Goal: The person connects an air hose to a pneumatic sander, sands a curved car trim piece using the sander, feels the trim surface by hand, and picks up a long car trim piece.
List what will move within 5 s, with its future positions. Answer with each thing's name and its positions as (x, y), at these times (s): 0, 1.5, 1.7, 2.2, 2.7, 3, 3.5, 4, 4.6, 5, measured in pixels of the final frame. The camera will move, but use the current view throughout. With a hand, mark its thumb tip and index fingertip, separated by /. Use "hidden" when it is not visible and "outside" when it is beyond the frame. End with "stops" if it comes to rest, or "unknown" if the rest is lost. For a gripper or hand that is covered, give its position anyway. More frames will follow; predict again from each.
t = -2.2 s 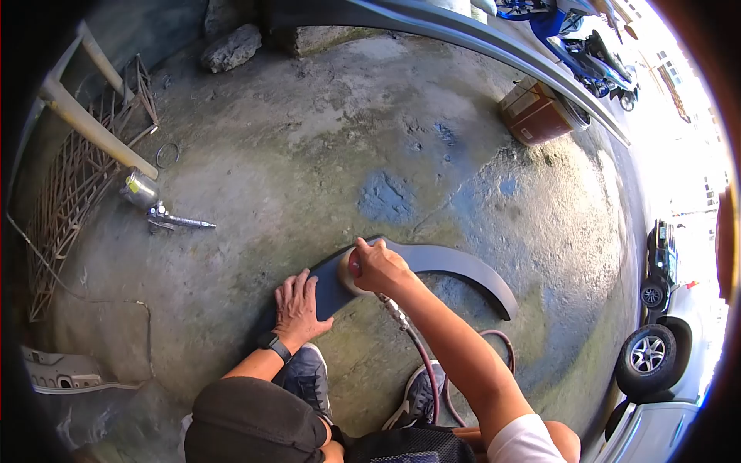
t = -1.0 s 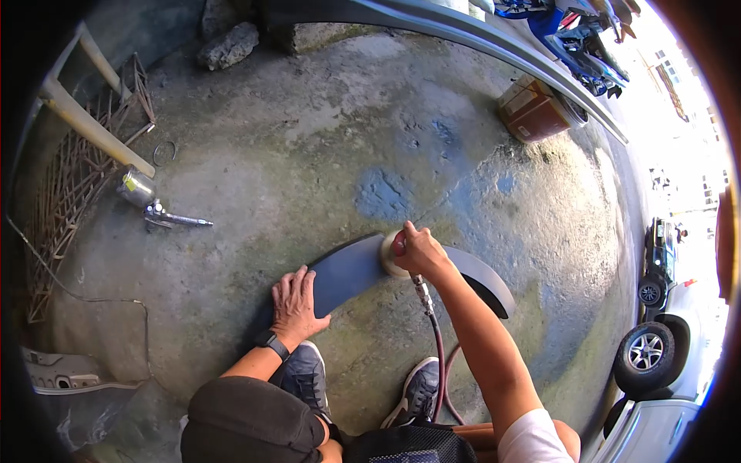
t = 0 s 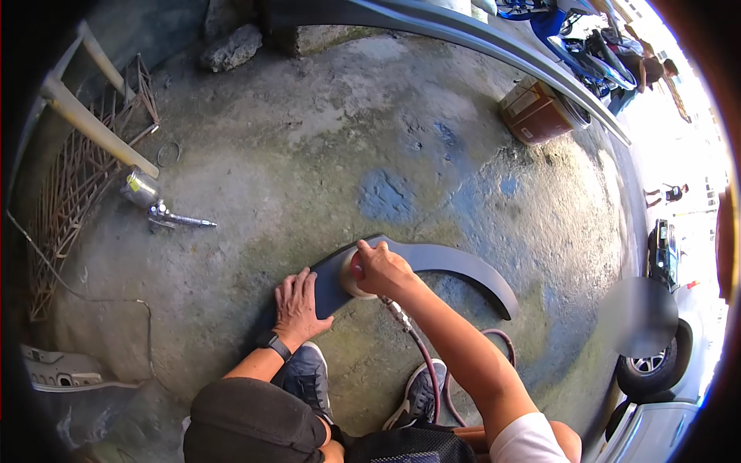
red pneumatic sander with air hose: (358, 272) (357, 280) (403, 270) (394, 250) (376, 250) (401, 247) (357, 269) (390, 254) (411, 263) (365, 253)
curved dark gray fender trim: (399, 252) (407, 259) (386, 256) (373, 257) (355, 264) (372, 258) (402, 254) (432, 255) (390, 257) (411, 255)
right hand: (362, 276)/(362, 249) (355, 282)/(362, 263) (404, 272)/(412, 250) (394, 254)/(400, 229) (379, 252)/(384, 228) (400, 248)/(408, 225) (357, 266)/(365, 252) (392, 249)/(399, 236) (414, 262)/(421, 247) (366, 249)/(372, 236)

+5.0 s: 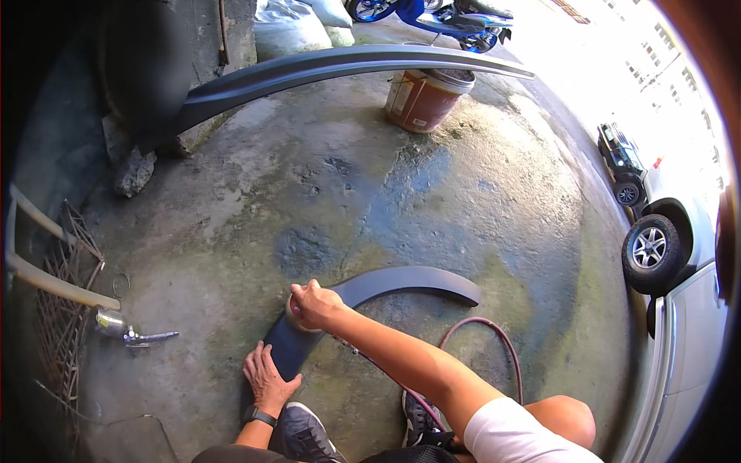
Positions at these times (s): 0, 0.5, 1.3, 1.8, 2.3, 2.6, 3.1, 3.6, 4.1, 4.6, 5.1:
red pneumatic sander with air hose: (299, 310) (340, 304) (320, 325) (317, 310) (318, 303) (320, 312) (324, 313) (334, 285) (313, 323) (298, 319) (326, 297)
curved dark gray fender trim: (342, 294) (314, 305) (303, 309) (299, 318) (300, 315) (300, 314) (289, 334) (296, 331) (285, 337) (284, 337) (308, 314)
right hand: (297, 307)/(299, 292) (342, 307)/(342, 283) (325, 329)/(318, 303) (324, 316)/(316, 285) (322, 308)/(318, 283) (323, 314)/(318, 290) (324, 312)/(318, 288) (333, 285)/(325, 253) (319, 322)/(310, 299) (302, 322)/(296, 295) (327, 297)/(330, 276)

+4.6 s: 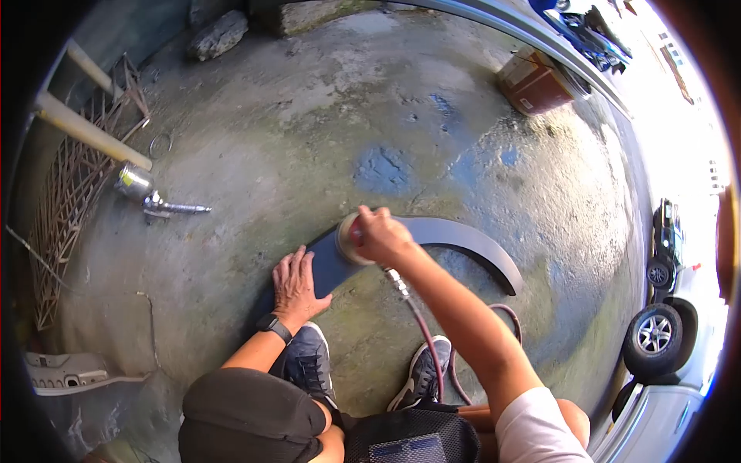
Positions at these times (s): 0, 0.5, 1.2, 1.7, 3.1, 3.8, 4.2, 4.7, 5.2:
red pneumatic sander with air hose: (355, 237) (394, 225) (345, 230) (387, 219) (398, 240) (382, 225) (343, 238) (391, 223) (347, 245)
curved dark gray fender trim: (332, 250) (368, 236) (398, 230) hidden (375, 230) (358, 238) (395, 231) (367, 235) (400, 231)
right hand: (359, 241)/(363, 211) (396, 225)/(405, 206) (342, 222)/(352, 211) (386, 209)/(397, 200) (401, 247)/(410, 219) (386, 225)/(391, 198) (341, 233)/(352, 221) (392, 217)/(400, 203) (349, 239)/(354, 231)

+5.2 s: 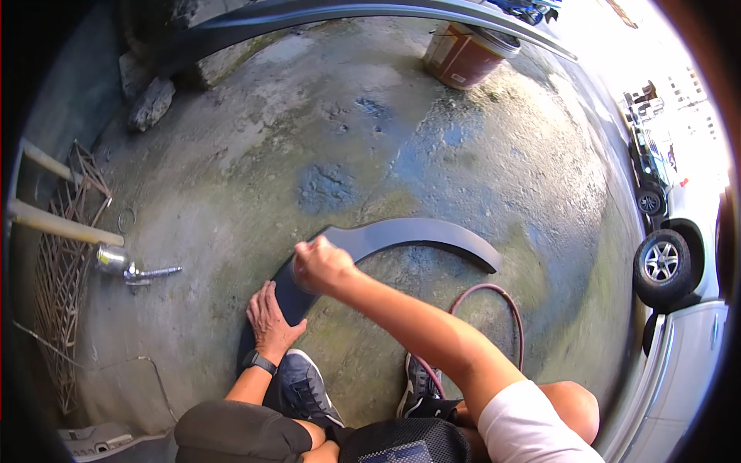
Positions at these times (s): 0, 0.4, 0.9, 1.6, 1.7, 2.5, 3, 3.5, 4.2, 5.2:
red pneumatic sander with air hose: (303, 270) (359, 246) (342, 248) (324, 258) (322, 257) (334, 262) (334, 253) (307, 266) (298, 272) (319, 258)
curved dark gray fender trim: (352, 243) (336, 246) (319, 252) (301, 268) (300, 271) (305, 262) (307, 263) (291, 280) (342, 243) (305, 273)
right hand: (303, 264)/(307, 255) (362, 248)/(365, 225) (344, 250)/(346, 226) (330, 261)/(327, 236) (331, 262)/(326, 236) (342, 270)/(336, 237) (339, 260)/(335, 224) (313, 271)/(308, 241) (299, 272)/(301, 250) (323, 257)/(323, 234)

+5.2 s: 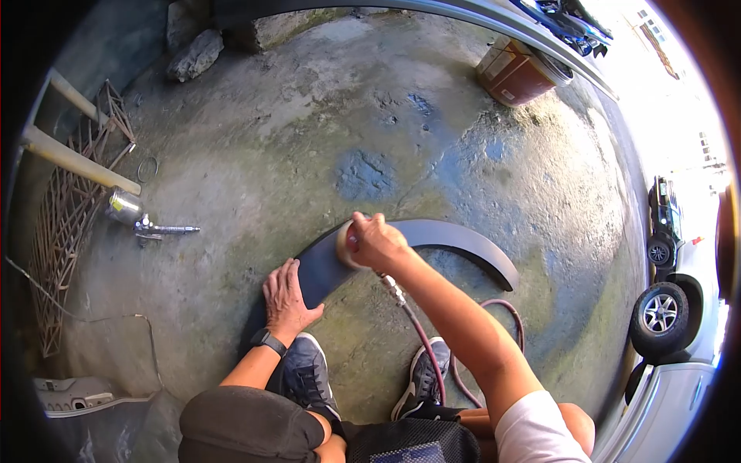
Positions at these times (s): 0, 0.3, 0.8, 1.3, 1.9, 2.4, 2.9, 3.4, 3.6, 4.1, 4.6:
red pneumatic sander with air hose: (351, 244) (341, 247) (376, 232) (358, 263) (500, 308) (462, 332) (453, 329) (501, 344) (504, 360) (542, 361) (542, 361)
curved dark gray fender trim: (333, 257) (323, 259) (351, 241) (390, 235) (381, 236) (376, 231) (377, 239) (438, 228) (449, 226) (488, 246) (558, 217)
left hand: (317, 305)/(295, 260) (318, 305)/(296, 260) (316, 304)/(295, 260) (319, 305)/(295, 261) (369, 281)/(359, 233) (394, 300)/(406, 267) (329, 258)/(309, 249) (377, 233)/(340, 242) (392, 233)/(360, 241) (438, 262)/(416, 268) (528, 247)/(514, 234)
right hand: (355, 244)/(359, 221) (348, 249)/(350, 225) (381, 237)/(386, 206) (353, 264)/(358, 237) (497, 326)/(507, 287) (459, 359)/(464, 317) (448, 354)/(449, 313) (488, 362)/(507, 333) (489, 373)/(510, 353) (451, 323)/(485, 268) (478, 293)/(530, 247)

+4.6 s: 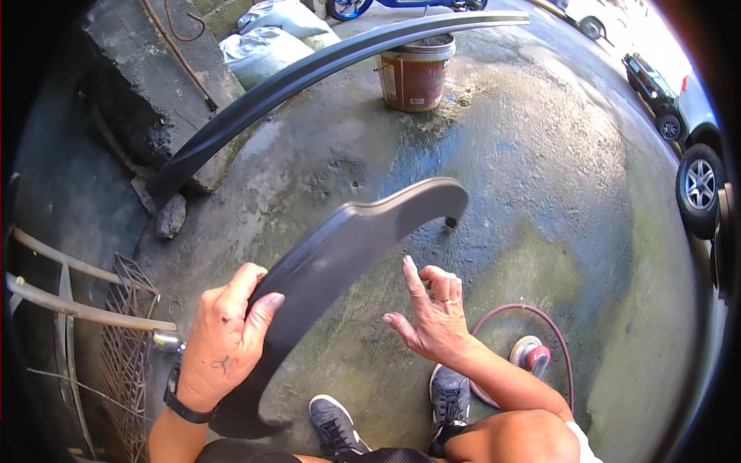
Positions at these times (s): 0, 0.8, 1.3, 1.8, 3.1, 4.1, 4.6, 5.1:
curved dark gray fender trim: (359, 235) (330, 217) (348, 260) (358, 257) (365, 254) (506, 129) (460, 152) (425, 159)
left hand: (279, 295)/(268, 291) (254, 271)/(245, 261) (273, 305)/(271, 296) (276, 297)/(273, 290) (282, 305)/(272, 287) (360, 150)/(352, 110) (375, 149)/(363, 139) (354, 170)/(349, 165)
right hand: (386, 322)/(405, 261) (338, 355)/(327, 293) (344, 312)/(348, 243) (329, 312)/(325, 253) (332, 341)/(306, 292) (537, 170)/(542, 116) (493, 190)/(495, 154) (446, 167)/(455, 159)

